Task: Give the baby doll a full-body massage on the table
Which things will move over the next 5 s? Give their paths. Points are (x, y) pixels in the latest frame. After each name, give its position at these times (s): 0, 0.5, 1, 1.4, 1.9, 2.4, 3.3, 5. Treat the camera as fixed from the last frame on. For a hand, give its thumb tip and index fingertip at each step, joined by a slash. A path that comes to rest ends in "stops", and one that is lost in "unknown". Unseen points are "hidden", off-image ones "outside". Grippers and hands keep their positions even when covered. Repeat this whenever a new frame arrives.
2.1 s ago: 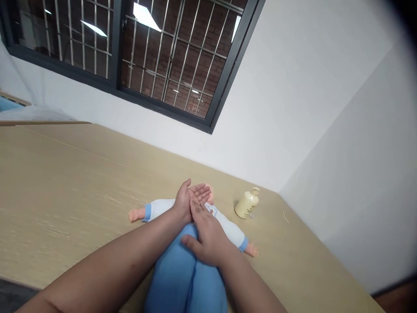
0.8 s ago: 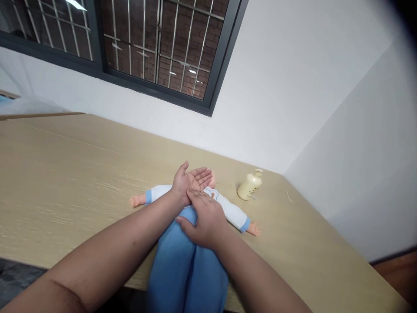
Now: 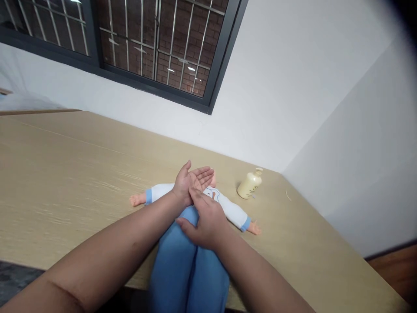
left hand: (191, 161)/(209, 167) (192, 161)/(210, 168) (194, 161)/(212, 169) (203, 168)/(207, 174) (194, 186)/(198, 186) (196, 187)/(201, 185) (200, 202)/(205, 186) (216, 232)/(227, 205)
right hand: (177, 219)/(190, 187) (182, 208)/(195, 185) (179, 217)/(192, 180) (190, 212)/(195, 192) (192, 251)/(180, 220) (204, 212)/(205, 189) (215, 199)/(211, 188) (213, 201)/(208, 187)

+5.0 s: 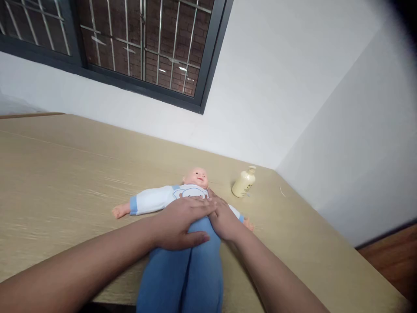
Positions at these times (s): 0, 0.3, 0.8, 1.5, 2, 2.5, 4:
baby doll in white top and blue pants: (188, 235) (187, 232) (190, 228) (201, 231) (197, 227) (193, 231) (192, 224)
left hand: (208, 236)/(220, 207) (193, 205)/(200, 192) (186, 192)/(189, 190) (191, 198)/(192, 192) (192, 195)/(191, 183) (197, 213)/(202, 190) (146, 201)/(159, 194)
right hand: (206, 203)/(201, 189) (205, 205)/(206, 190) (209, 200)/(210, 188) (198, 215)/(198, 192) (216, 200)/(209, 189) (211, 200)/(206, 189) (232, 220)/(224, 209)

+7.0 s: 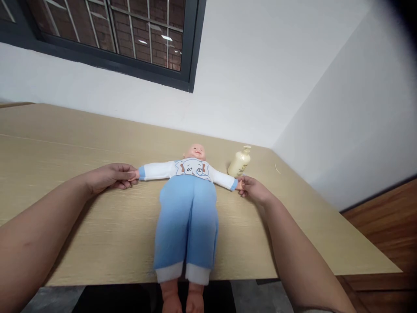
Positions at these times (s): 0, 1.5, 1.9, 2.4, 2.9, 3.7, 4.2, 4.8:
right hand: (238, 188)/(236, 183) (238, 178)/(241, 185) (241, 184)/(238, 177) (235, 185)/(238, 184) (241, 185)/(237, 180) (242, 175)/(241, 180) (237, 185)/(234, 180) (242, 184)/(237, 175)

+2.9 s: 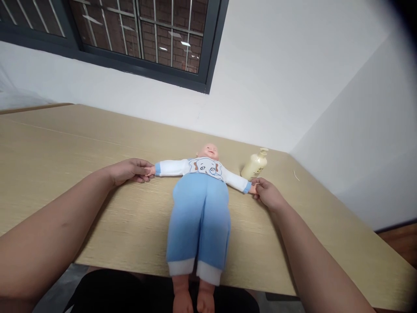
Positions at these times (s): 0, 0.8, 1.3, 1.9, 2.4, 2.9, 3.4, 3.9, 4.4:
left hand: (155, 173)/(155, 174) (157, 168)/(151, 174) (156, 174)/(151, 175) (154, 172)/(152, 173) (160, 174)/(155, 171) (180, 160)/(176, 147) (207, 185)/(204, 161) (167, 154)/(160, 155) (188, 166)/(180, 150)
right hand: (255, 188)/(251, 184) (257, 178)/(255, 183) (251, 188)/(248, 183) (256, 187)/(251, 178) (253, 184)/(252, 180) (243, 172)/(242, 166) (214, 181)/(211, 166) (243, 169)/(245, 167) (225, 174)/(232, 161)

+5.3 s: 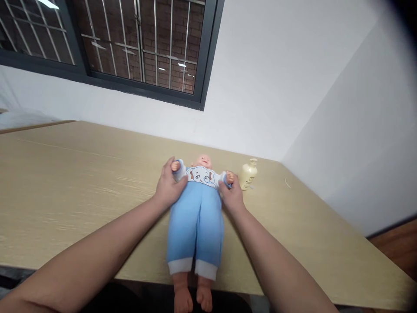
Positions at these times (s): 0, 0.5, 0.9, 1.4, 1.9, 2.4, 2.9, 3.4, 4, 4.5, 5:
left hand: (185, 176)/(173, 158) (185, 177)/(178, 161) (197, 194)/(198, 175) (189, 179)/(187, 165) unknown
right hand: (221, 182)/(226, 172) (225, 182)/(231, 171) (205, 197)/(207, 178) (219, 184)/(226, 171) unknown

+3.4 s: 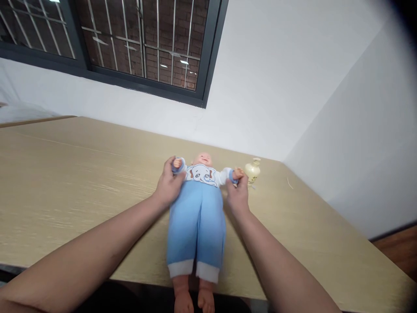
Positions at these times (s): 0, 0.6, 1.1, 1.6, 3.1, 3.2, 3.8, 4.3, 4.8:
left hand: (183, 172)/(176, 156) (201, 196)/(204, 175) unknown
right hand: (228, 181)/(235, 170) (208, 196)/(207, 178) unknown

